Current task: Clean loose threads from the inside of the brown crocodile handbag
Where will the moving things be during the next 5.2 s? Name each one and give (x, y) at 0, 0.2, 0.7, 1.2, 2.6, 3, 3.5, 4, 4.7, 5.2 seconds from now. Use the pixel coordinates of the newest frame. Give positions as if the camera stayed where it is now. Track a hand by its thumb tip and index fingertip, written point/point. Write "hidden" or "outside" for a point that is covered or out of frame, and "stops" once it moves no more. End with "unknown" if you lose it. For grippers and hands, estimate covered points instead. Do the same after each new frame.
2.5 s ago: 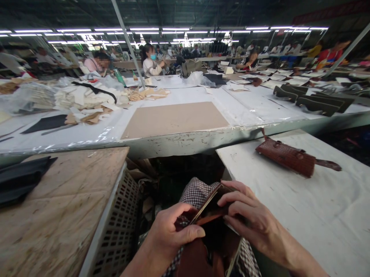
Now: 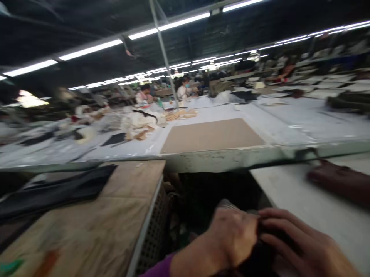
brown crocodile leather handbag: (259, 252) (266, 256) (271, 256) (277, 256) (289, 274) (263, 260) (271, 263) (278, 271) outside outside
left hand: (260, 240)/(257, 233) (252, 221)/(257, 229) (257, 223)/(263, 232) (270, 223)/(286, 218) (244, 213)/(249, 220) (244, 224)/(253, 212) (254, 216)/(259, 225) (253, 225)/(259, 241) (273, 238)/(276, 253) (270, 249)/(297, 259)

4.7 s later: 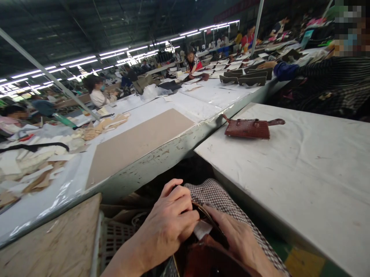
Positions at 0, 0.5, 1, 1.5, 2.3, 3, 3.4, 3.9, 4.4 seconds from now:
brown crocodile leather handbag: (207, 246) (206, 251) (208, 251) (206, 237) (195, 231) (201, 229) stops
left hand: (193, 213)/(198, 223) (192, 225)/(207, 217) (193, 224)/(205, 227) (190, 209)/(196, 218) (182, 208)/(187, 215) (186, 204)/(181, 215) (181, 214)/(187, 196) (179, 211)/(175, 207) (178, 206)/(175, 211)
right hand: (207, 241)/(205, 207) (200, 247)/(204, 211) (208, 245)/(208, 228) (215, 222)/(213, 220) (207, 216)/(204, 218) (205, 212)/(209, 219) (203, 216)/(206, 224) (202, 214)/(205, 222) (203, 214)/(206, 220)

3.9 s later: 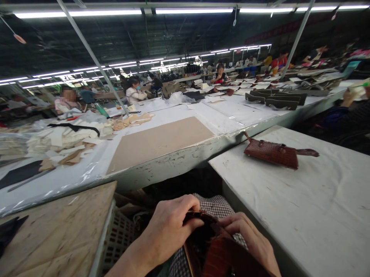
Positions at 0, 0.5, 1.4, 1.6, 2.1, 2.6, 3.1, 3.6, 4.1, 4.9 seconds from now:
brown crocodile leather handbag: (219, 249) (220, 249) (222, 251) (223, 251) (225, 251) (225, 252) (226, 251) (225, 254) (228, 267) (223, 276)
left hand: (198, 222)/(197, 216) (198, 215)/(197, 221) (197, 217)/(198, 217) (199, 214)/(202, 219) (201, 216)/(199, 224) (203, 218)/(204, 223) (205, 214)/(205, 223) (205, 216)/(207, 212) (213, 223)/(210, 228) (217, 233)/(215, 238)
right hand: (227, 233)/(226, 243) (228, 233)/(227, 241) (230, 232)/(228, 240) (230, 232)/(227, 240) (229, 231)/(229, 239) (230, 232)/(230, 240) (228, 231)/(229, 240) (227, 233)/(229, 242) (228, 239)/(233, 244) outside

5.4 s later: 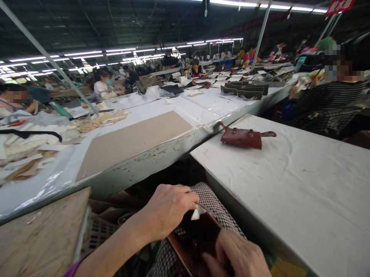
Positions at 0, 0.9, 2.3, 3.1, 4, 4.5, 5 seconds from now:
brown crocodile leather handbag: (198, 245) (202, 244) (181, 226) (181, 229) (180, 223) (179, 234) (179, 247)
left hand: (195, 203)/(191, 210) (197, 203)/(194, 211) (169, 210)/(171, 204) (174, 208)/(174, 211) (173, 205)/(173, 208) unknown

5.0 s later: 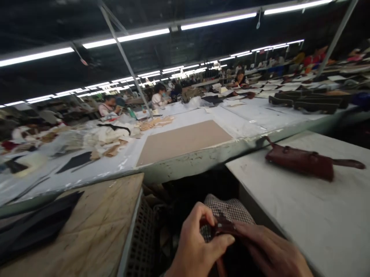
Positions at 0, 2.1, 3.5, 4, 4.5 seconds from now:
brown crocodile leather handbag: (230, 250) hidden (227, 249) (228, 246) (188, 227)
left hand: (227, 238)/(214, 230) (217, 214)/(218, 207) (202, 237)/(207, 256) (203, 238)/(208, 250) (177, 188)/(181, 194)

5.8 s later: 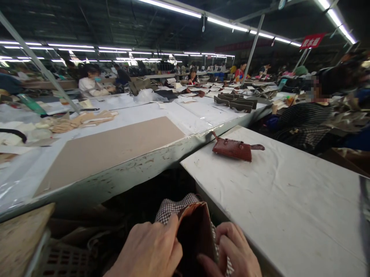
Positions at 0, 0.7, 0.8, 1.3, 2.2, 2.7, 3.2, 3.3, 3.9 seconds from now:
brown crocodile leather handbag: (195, 242) (167, 237) (162, 239) (151, 247) (157, 243) (157, 248) (158, 248) stops
left hand: (162, 240)/(173, 240) (139, 249)/(155, 206) (133, 247)/(150, 209) (145, 222)/(149, 216) (141, 212)/(147, 220) (136, 219)/(143, 224) (141, 214)/(149, 216) (143, 213)/(152, 215) (146, 212)/(150, 219)
right hand: (205, 253)/(224, 267) (180, 229)/(167, 205) (173, 232)/(158, 212) (167, 240)/(153, 223) (172, 240)/(158, 225) (177, 239)/(162, 226) (176, 237)/(160, 227) (177, 236)/(161, 227) (179, 237)/(162, 222)

